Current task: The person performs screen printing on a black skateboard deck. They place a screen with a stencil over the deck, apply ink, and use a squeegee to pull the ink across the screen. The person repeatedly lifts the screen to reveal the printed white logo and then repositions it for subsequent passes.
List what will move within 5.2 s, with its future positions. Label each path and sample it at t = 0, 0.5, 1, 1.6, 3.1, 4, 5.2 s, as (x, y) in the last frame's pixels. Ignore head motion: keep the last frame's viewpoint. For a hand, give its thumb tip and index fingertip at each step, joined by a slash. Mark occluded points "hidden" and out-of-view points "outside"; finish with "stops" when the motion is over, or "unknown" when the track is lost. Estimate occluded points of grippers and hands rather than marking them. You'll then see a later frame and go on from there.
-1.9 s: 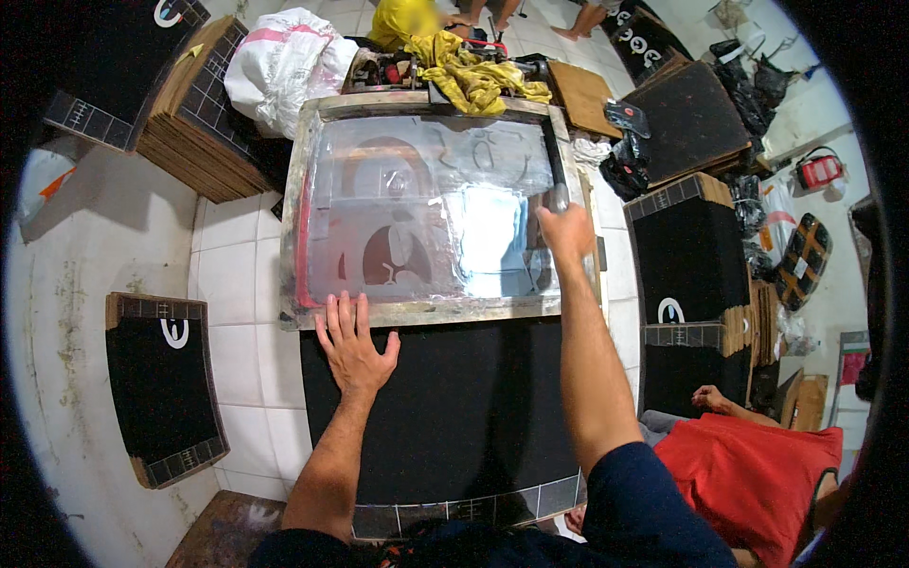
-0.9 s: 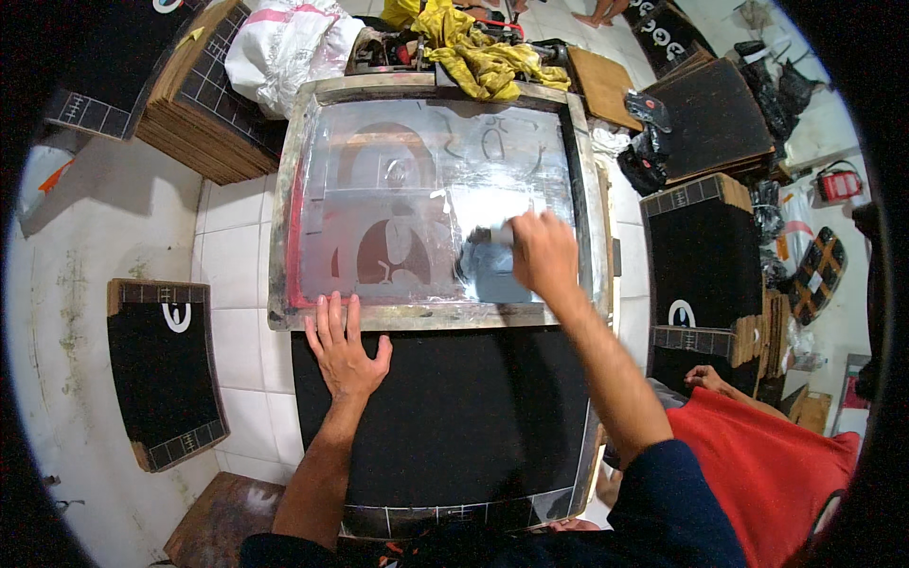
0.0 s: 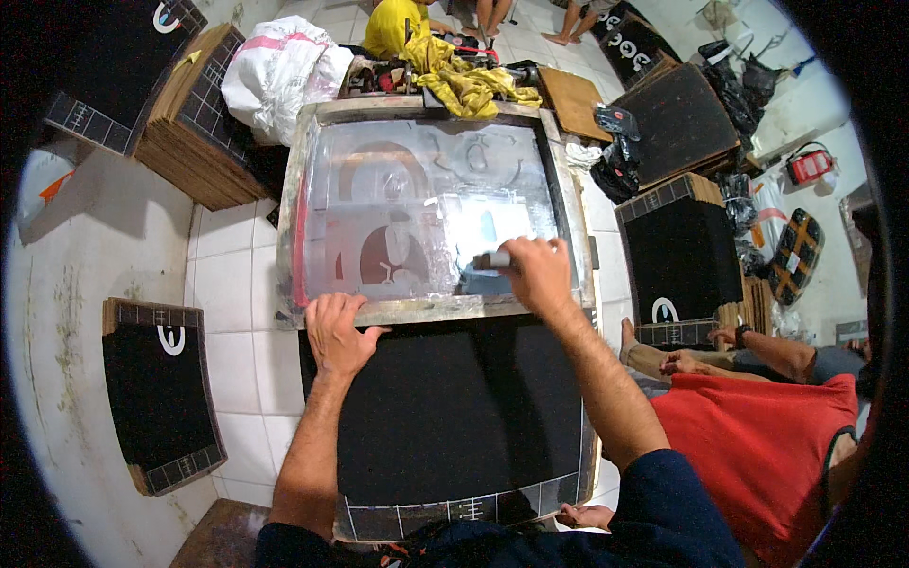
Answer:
small squeegee: (504, 263) (498, 186) (507, 291) outside outside outside hidden
framed printing screen: (430, 210) (424, 210) (434, 209) (463, 45) (433, 23) (452, 39) (443, 14)
board with black printed fabric: hidden hidden hidden hidden (157, 525) (447, 352) (448, 346)
left hand: (383, 326)/(361, 300) (384, 330)/(363, 304) (383, 329)/(360, 302) (293, 433)/(275, 430) unknown
right hand: (509, 270)/(506, 253) (496, 202)/(499, 178) (509, 308)/(512, 284) outside outside outside outside

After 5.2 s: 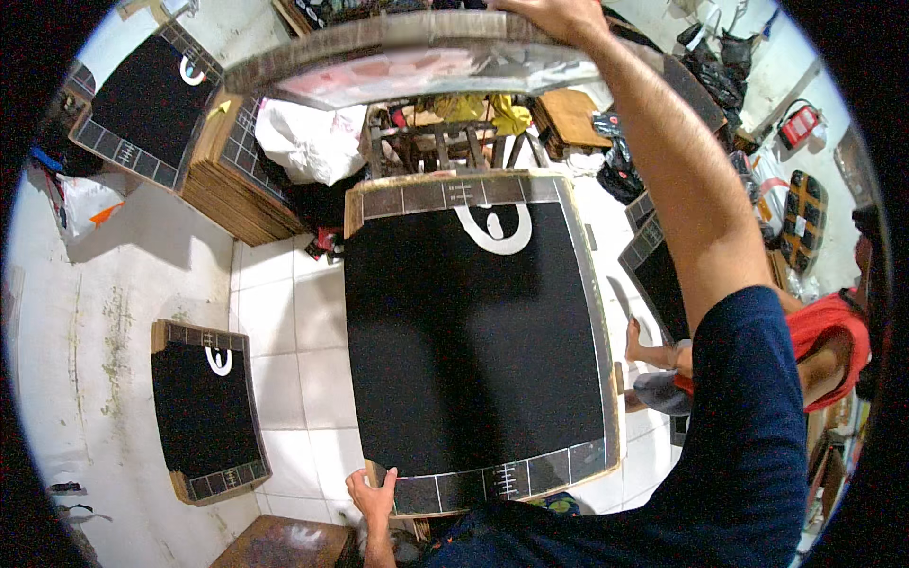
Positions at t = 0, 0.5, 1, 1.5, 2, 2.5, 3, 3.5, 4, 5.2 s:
small squeegee: hidden (518, 222) (501, 242) (500, 236) (495, 220) (504, 247) (501, 255) (507, 257) (496, 208) (553, 15)
framed printing screen: (433, 60) (449, 186) (448, 213) (450, 217) (450, 217) (450, 217) (450, 217) (450, 218) (448, 215) (446, 64)
left hand: (392, 471)/(358, 469) (298, 262)/(327, 261) (421, 320)/(391, 288) (417, 327)/(391, 293) (418, 325)/(391, 293) (417, 318)/(396, 294) (418, 320)/(394, 296) (419, 315)/(396, 294) (418, 317)/(394, 294) (421, 509)/(421, 508)
right hand: (488, 0)/outside (494, 227)/(519, 211) (499, 242)/(499, 228) (507, 239)/(501, 229) (506, 226)/(499, 218) (503, 253)/(502, 237) (511, 252)/(504, 243) (514, 263)/(508, 245) (493, 224)/(492, 206) (516, 21)/(545, 9)

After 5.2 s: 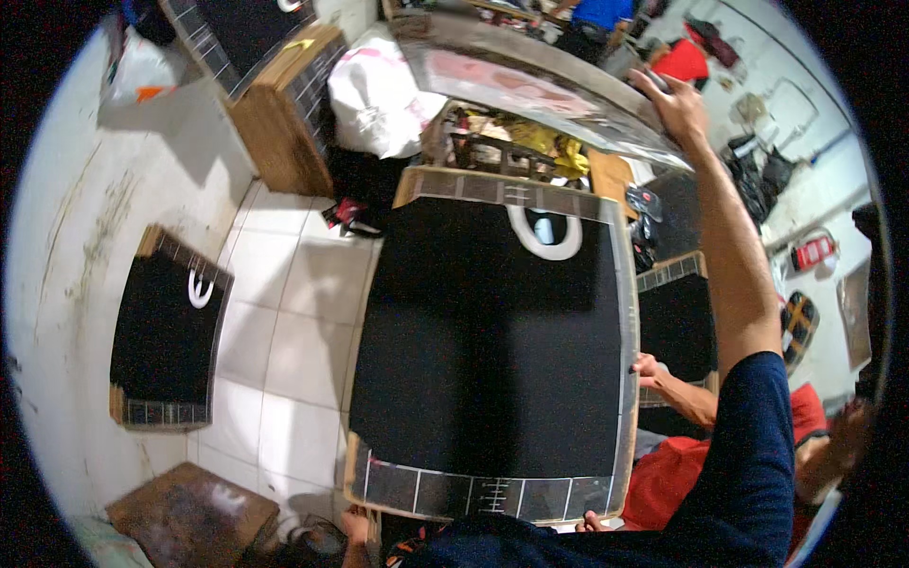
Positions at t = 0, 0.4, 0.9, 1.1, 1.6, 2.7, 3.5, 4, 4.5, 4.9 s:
small squeegee: (659, 82) (663, 73) (651, 75) (647, 77) (642, 83) hidden (533, 266) (536, 235) (539, 221) (538, 269)
framed printing screen: (540, 85) (553, 84) (537, 82) (532, 80) (534, 92) (542, 80) (509, 216) stops
board with black printed fabric: hidden (371, 388) (257, 352) (139, 337) (319, 340) (477, 343) (489, 334) stops
left hand: (361, 503)/(361, 502) (356, 499)/(347, 490) (173, 449)/(172, 450) unknown
right hand: (632, 75)/(652, 75) (642, 66)/(652, 68) (629, 70)/(646, 71) (624, 70)/(643, 73) (616, 79)/(638, 77) (624, 57)/(647, 76) (524, 270)/(535, 258) (540, 243)/(539, 231) (541, 231)/(541, 221) (542, 276)/(542, 264)

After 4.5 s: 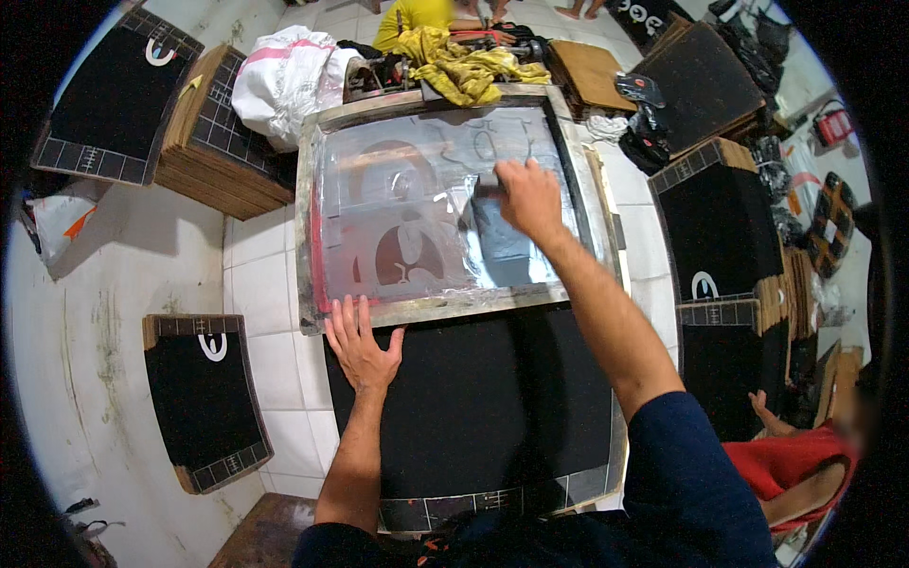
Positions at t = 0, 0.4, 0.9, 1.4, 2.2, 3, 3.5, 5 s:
small squeegee: (501, 183) (514, 249) (504, 176) (514, 233) (501, 232) outside outside outside
framed printing screen: (438, 203) (438, 203) (438, 203) (456, 206) (458, 202) (410, 20) outside (374, 44)
board with black printed fabric: hidden hidden hidden hidden hidden hidden (401, 380) (262, 405)
left hand: (397, 330)/(362, 297) (392, 322)/(370, 301) (392, 328)/(364, 300) (389, 324)/(366, 299) (389, 329)/(367, 303) (304, 354)/(301, 354) (425, 488)/(421, 487) outside
right hand: (507, 195)/(504, 182) (522, 255)/(517, 243) (509, 193)/(502, 178) (524, 239)/(515, 226) (512, 243)/(505, 225) outside outside outside

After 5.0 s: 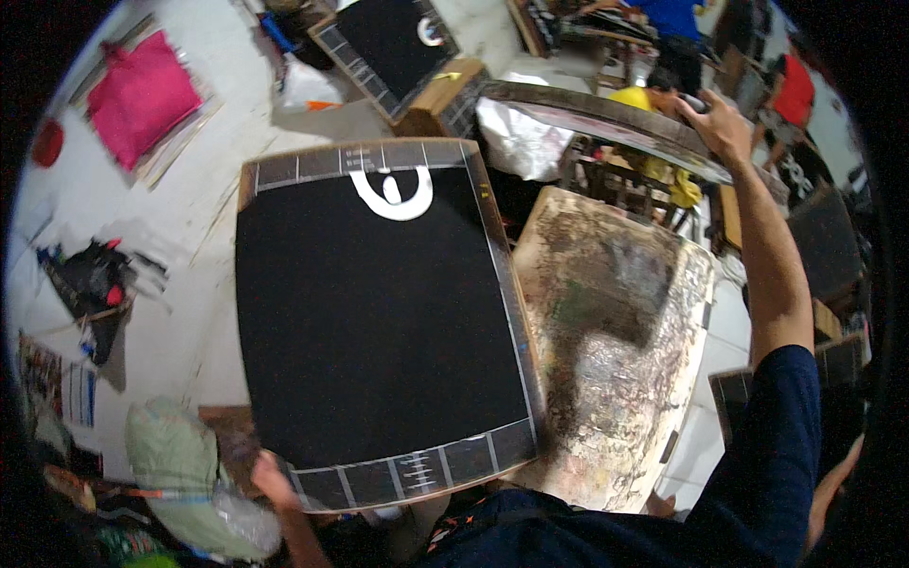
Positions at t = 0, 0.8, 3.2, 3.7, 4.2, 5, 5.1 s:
small squeegee: (696, 105) hidden hidden hidden hidden (639, 269) (644, 241)
framed printing screen: (604, 125) (632, 130) hidden hidden (603, 101) (606, 239) (603, 239)
board with black printed fabric: (381, 319) (574, 364) (579, 344) (576, 353) stops
left hand: (258, 451)/(268, 462) (440, 405)/(428, 404) (645, 265)/(638, 236) (669, 302)/(672, 268) (668, 361)/(669, 334) (553, 313)/(544, 275) (549, 314)/(543, 276)

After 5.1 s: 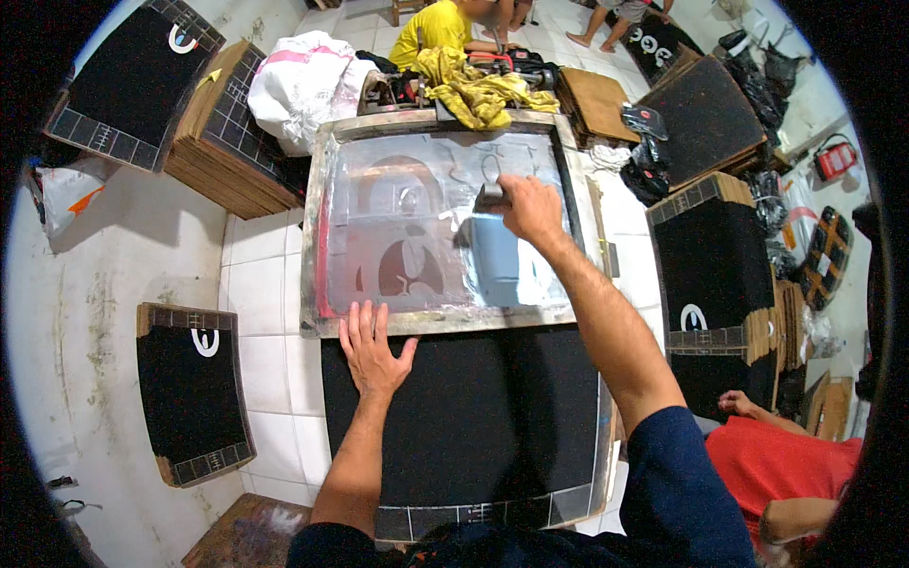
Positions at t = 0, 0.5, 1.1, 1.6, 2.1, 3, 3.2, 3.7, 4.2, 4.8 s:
small squeegee: (501, 196) (510, 257) (516, 282) (508, 186) (521, 277) (515, 236) (523, 302) (601, 19) outside outside
framed printing screen: (443, 220) (443, 220) (443, 220) (443, 220) (443, 220) (435, 220) (443, 219) (426, 63) (488, 24) (482, 21)
board with black printed fabric: hidden hidden hidden hidden hidden hidden hidden hidden (383, 389) (378, 412)
left hand: (412, 339)/(383, 303) (412, 342)/(383, 307) (409, 338)/(388, 306) (407, 342)/(388, 311) (413, 334)/(391, 308) (412, 335)/(389, 314) (409, 337)/(384, 313) (248, 257)/(212, 235) (407, 496)/(412, 489) (375, 503)/(374, 503)
right hand: (502, 210)/(502, 193) (515, 254)/(515, 246) (524, 288)/(519, 276) (505, 200)/(512, 184) (529, 284)/(526, 272) (520, 249)/(523, 229) (526, 320)/(531, 299) (546, 33)/(597, 23) outside outside

